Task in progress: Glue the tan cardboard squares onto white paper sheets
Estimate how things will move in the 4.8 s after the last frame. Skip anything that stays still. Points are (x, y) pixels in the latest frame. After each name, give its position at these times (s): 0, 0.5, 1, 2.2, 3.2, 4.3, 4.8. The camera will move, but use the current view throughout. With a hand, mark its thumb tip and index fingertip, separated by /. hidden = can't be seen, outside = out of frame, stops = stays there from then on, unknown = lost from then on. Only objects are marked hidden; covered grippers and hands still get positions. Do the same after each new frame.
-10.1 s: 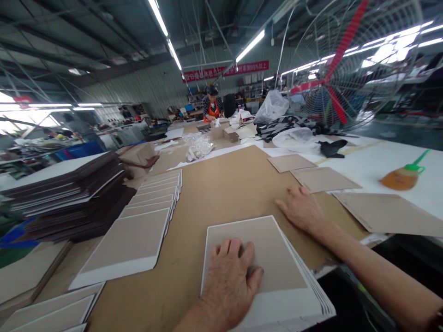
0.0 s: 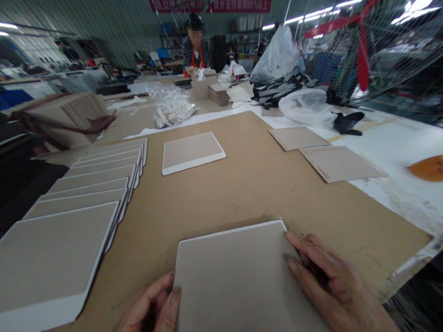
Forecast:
tan cardboard square: (239, 286) (242, 292) (246, 295) (258, 292) (256, 291) (240, 282) hidden

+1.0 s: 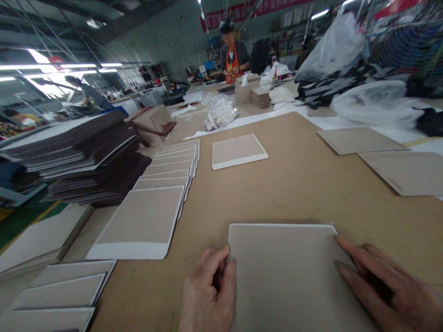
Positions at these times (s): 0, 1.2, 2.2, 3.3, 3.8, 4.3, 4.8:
tan cardboard square: (291, 281) (303, 282) (301, 280) (284, 267) hidden hidden (293, 274)
left hand: (232, 262)/(234, 254) (288, 326)/(282, 271) (285, 321)/(281, 271) (280, 311)/(279, 271) unknown
right hand: (344, 270)/(336, 242) (360, 241)/(342, 226) unknown

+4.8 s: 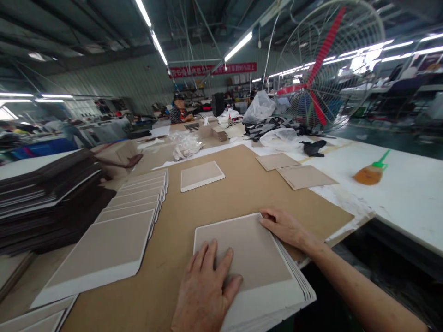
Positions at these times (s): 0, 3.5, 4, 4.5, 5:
tan cardboard square: (241, 253) (200, 181) stops
tan cardboard square: (306, 176) (349, 143) (272, 222) (266, 285) (261, 303)
right hand: (260, 221)/(260, 219) (368, 164)/(360, 168) (297, 251)/(293, 252) unknown

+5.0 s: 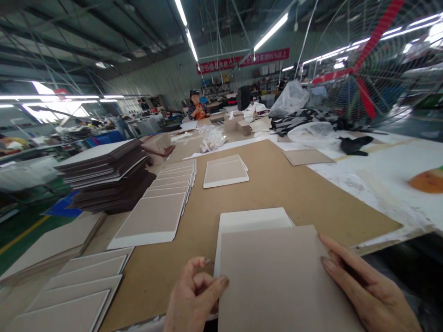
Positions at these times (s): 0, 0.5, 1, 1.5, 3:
tan cardboard square: (280, 281) (267, 255) (262, 253) (260, 250) (266, 246)
left hand: (225, 273)/(214, 266) (222, 236)/(223, 233) (223, 231)/(224, 229) (223, 233)/(223, 229) (254, 261)/(249, 236)
right hand: (326, 261)/(320, 241) (294, 226)/(291, 218) (288, 224)/(286, 218) (285, 222)/(283, 218) (294, 225)/(277, 220)

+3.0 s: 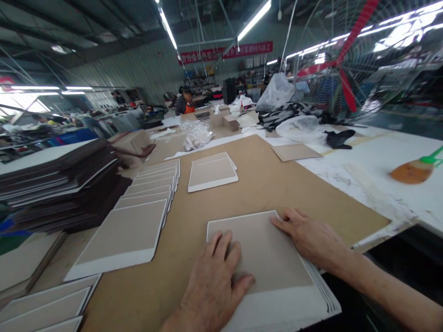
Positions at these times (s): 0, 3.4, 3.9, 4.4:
tan cardboard square: (260, 254) (213, 178) stops
tan cardboard square: (296, 152) (299, 141) (254, 210) (268, 274)
right hand: (288, 230)/(270, 224) (323, 146)/(317, 155) unknown

